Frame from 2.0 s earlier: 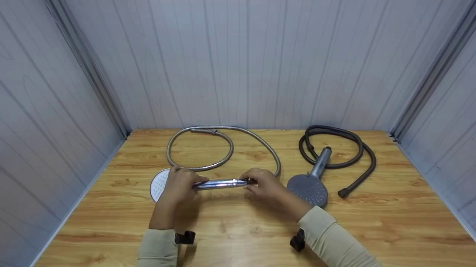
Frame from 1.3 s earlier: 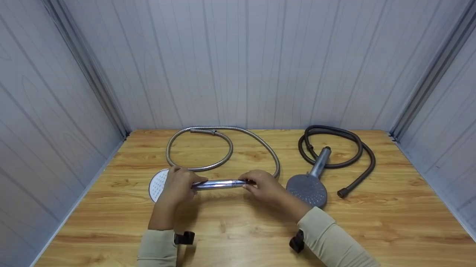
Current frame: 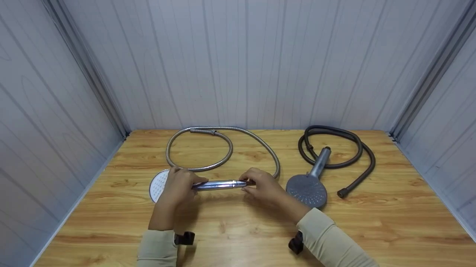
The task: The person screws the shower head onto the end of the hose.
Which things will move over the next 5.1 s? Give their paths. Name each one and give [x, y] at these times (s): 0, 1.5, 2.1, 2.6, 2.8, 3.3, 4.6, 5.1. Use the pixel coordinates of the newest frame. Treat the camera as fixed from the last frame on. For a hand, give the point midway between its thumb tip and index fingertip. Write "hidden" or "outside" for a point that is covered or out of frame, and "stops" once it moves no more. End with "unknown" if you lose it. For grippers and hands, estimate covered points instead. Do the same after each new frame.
chrome shower head with white face: [195, 186] [194, 186] [196, 188] [197, 189] [198, 189] [197, 189] [189, 182] [187, 180]
left hand: [199, 183] [199, 183] [201, 186] [202, 186] [204, 187] [201, 186] [190, 181] [186, 179]
right hand: [238, 184] [238, 183] [238, 185] [238, 184] [239, 184] [238, 184] [228, 180] [226, 181]

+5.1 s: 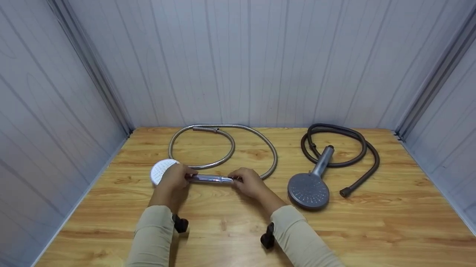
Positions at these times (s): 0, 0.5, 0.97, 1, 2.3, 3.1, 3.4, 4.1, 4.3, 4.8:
left hand: [188, 176] [188, 176] [192, 173] [192, 173] [201, 181] [216, 187] [220, 189] [226, 188] [229, 187] [236, 186]
right hand: [228, 178] [234, 177] [239, 176] [239, 176] [245, 182] [249, 186] [252, 187] [264, 189] [268, 187] [276, 185]

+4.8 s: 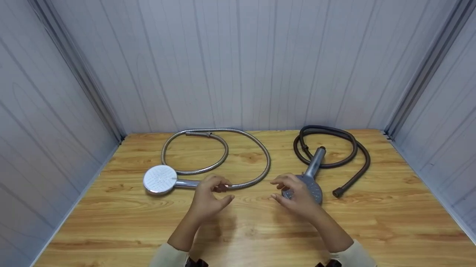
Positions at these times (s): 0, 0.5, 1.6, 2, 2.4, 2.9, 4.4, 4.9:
left hand: [230, 190] [239, 191] [257, 190] [263, 192] [265, 192] [271, 193] [285, 191] [292, 191]
right hand: [269, 188] [277, 186] [296, 184] [300, 184] [307, 181] [318, 177] [339, 171] [343, 173]

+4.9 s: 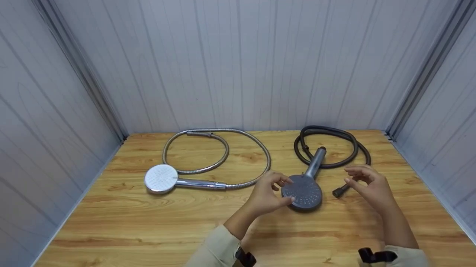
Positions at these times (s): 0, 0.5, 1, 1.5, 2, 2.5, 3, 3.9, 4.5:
left hand: [291, 190] [295, 188] [301, 186] [306, 185] [306, 184] [311, 179] [314, 178] [311, 187] [301, 189]
right hand: [343, 173] [345, 175] [346, 178] [345, 181] [346, 183] [344, 185] stops

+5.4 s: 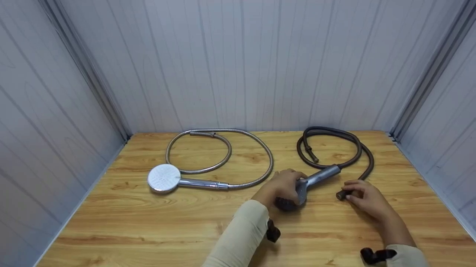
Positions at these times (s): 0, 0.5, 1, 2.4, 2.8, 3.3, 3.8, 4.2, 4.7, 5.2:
dark gray shower head: [303, 184] [302, 185] [302, 187] [292, 187] [290, 188] [290, 189] [288, 191] [284, 189] stops
left hand: [302, 189] [309, 185] [306, 187] [299, 184] [297, 185] [295, 186] [293, 189] [289, 188] [288, 186] [286, 184]

